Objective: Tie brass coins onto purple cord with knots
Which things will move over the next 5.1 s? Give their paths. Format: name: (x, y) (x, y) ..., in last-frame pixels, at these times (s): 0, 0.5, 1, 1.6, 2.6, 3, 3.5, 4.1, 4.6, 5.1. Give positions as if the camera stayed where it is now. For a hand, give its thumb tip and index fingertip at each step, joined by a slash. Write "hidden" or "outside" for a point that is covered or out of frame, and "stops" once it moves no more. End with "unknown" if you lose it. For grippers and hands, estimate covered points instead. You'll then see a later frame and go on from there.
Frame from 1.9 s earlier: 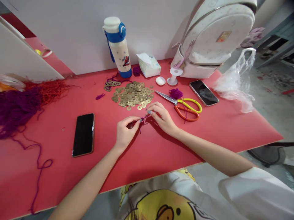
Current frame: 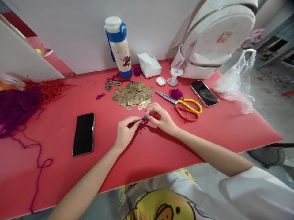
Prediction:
left hand: (141, 120)/(144, 120) (142, 121)/(144, 121) (138, 119)/(139, 118) (141, 121)/(142, 120) (142, 122)/(143, 122) (145, 125)/(144, 126) (144, 122)/(143, 123) (144, 122)/(140, 124) (143, 123)/(139, 126) (141, 120)/(141, 121)
right hand: (146, 116)/(147, 116) (146, 116)/(147, 118) (148, 113)/(149, 112) (143, 125)/(140, 124) (141, 127)/(140, 127) (142, 126)/(141, 127) (146, 117)/(147, 124) (147, 116)/(150, 124) (152, 113)/(154, 123) (148, 116)/(145, 120)

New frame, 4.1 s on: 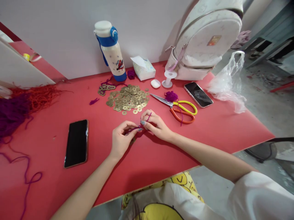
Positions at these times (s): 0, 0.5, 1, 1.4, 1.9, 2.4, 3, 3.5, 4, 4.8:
purple cord with brass coins: (139, 127) (140, 130) (138, 126) (136, 126) (138, 131) (139, 130) (136, 134) (134, 131) (139, 127) (139, 127)
left hand: (140, 128)/(136, 130) (139, 128)/(135, 132) (137, 126)/(137, 126) (135, 125)/(136, 128) (135, 128)/(137, 131) (138, 127)/(139, 130) (136, 126)/(136, 127) (134, 124)/(134, 125) (138, 127)/(140, 127) (137, 126)/(139, 127)
right hand: (142, 122)/(146, 129) (147, 119)/(150, 129) (144, 122)/(141, 126) (136, 131)/(137, 132) (139, 127)/(139, 130) (139, 126)/(143, 132) (136, 134)/(137, 135) (136, 135)/(137, 135) (141, 122)/(142, 130) (140, 122)/(139, 123)

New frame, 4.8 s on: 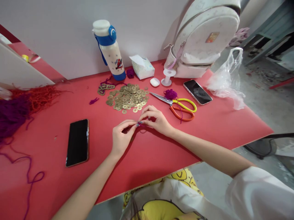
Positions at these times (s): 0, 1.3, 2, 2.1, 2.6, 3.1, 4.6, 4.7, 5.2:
left hand: (137, 124)/(139, 125) (136, 125)/(139, 124) (135, 124)/(136, 124) (135, 123)/(135, 123) (136, 123)/(135, 124) (136, 123)/(135, 124) (135, 122)/(133, 125) stops
right hand: (140, 120)/(139, 121) (143, 115)/(142, 117) (145, 113)/(145, 109) (143, 116)/(144, 112) (138, 127)/(139, 128) (136, 130)/(138, 125) (136, 127)/(136, 129) (138, 126)/(136, 127) (138, 126)/(138, 129)

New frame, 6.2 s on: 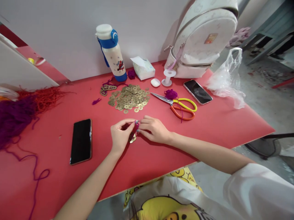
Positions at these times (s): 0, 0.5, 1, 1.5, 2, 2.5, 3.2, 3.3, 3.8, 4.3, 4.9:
purple cord with brass coins: (136, 128) (135, 127) (140, 123) (140, 123) (139, 124) (141, 124) (141, 124) (140, 123) stops
right hand: (138, 130)/(139, 134) (139, 132)/(138, 133) (145, 115)/(144, 123) (146, 116)/(144, 123) (141, 122)/(140, 121) (140, 121)/(142, 121) (144, 114)/(144, 116) (145, 112)/(146, 113) (138, 128)/(140, 128) (139, 127)/(140, 131) (139, 125)/(142, 124)

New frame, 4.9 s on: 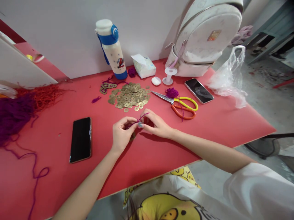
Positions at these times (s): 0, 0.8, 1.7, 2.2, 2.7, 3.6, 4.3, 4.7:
purple cord with brass coins: (138, 122) (141, 123) (137, 122) (141, 125) (140, 124) (135, 127) (141, 121) (140, 122)
left hand: (140, 123)/(137, 123) (141, 123)/(136, 127) (136, 121)/(136, 123) (140, 124)/(139, 129) (138, 122)/(138, 124) (135, 120)/(135, 120) (139, 122)/(141, 122) (139, 122)/(140, 123)
right hand: (139, 124)/(142, 123) (148, 115)/(153, 124) (138, 126)/(138, 128) (141, 121)/(141, 125) (139, 125)/(143, 128) (140, 130)/(138, 130) (146, 116)/(146, 124) (146, 116)/(144, 122)

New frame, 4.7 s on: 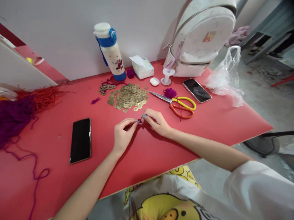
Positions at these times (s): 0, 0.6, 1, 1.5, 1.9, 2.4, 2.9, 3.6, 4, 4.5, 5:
right hand: (144, 116)/(144, 122) (139, 122)/(140, 121) (140, 122)/(142, 122) (144, 113)/(144, 114) (142, 117)/(142, 118) (139, 121)/(140, 120) (139, 128)/(137, 128) (141, 121)/(142, 125) (143, 117)/(146, 125) (144, 115)/(146, 120) (136, 130)/(137, 128)

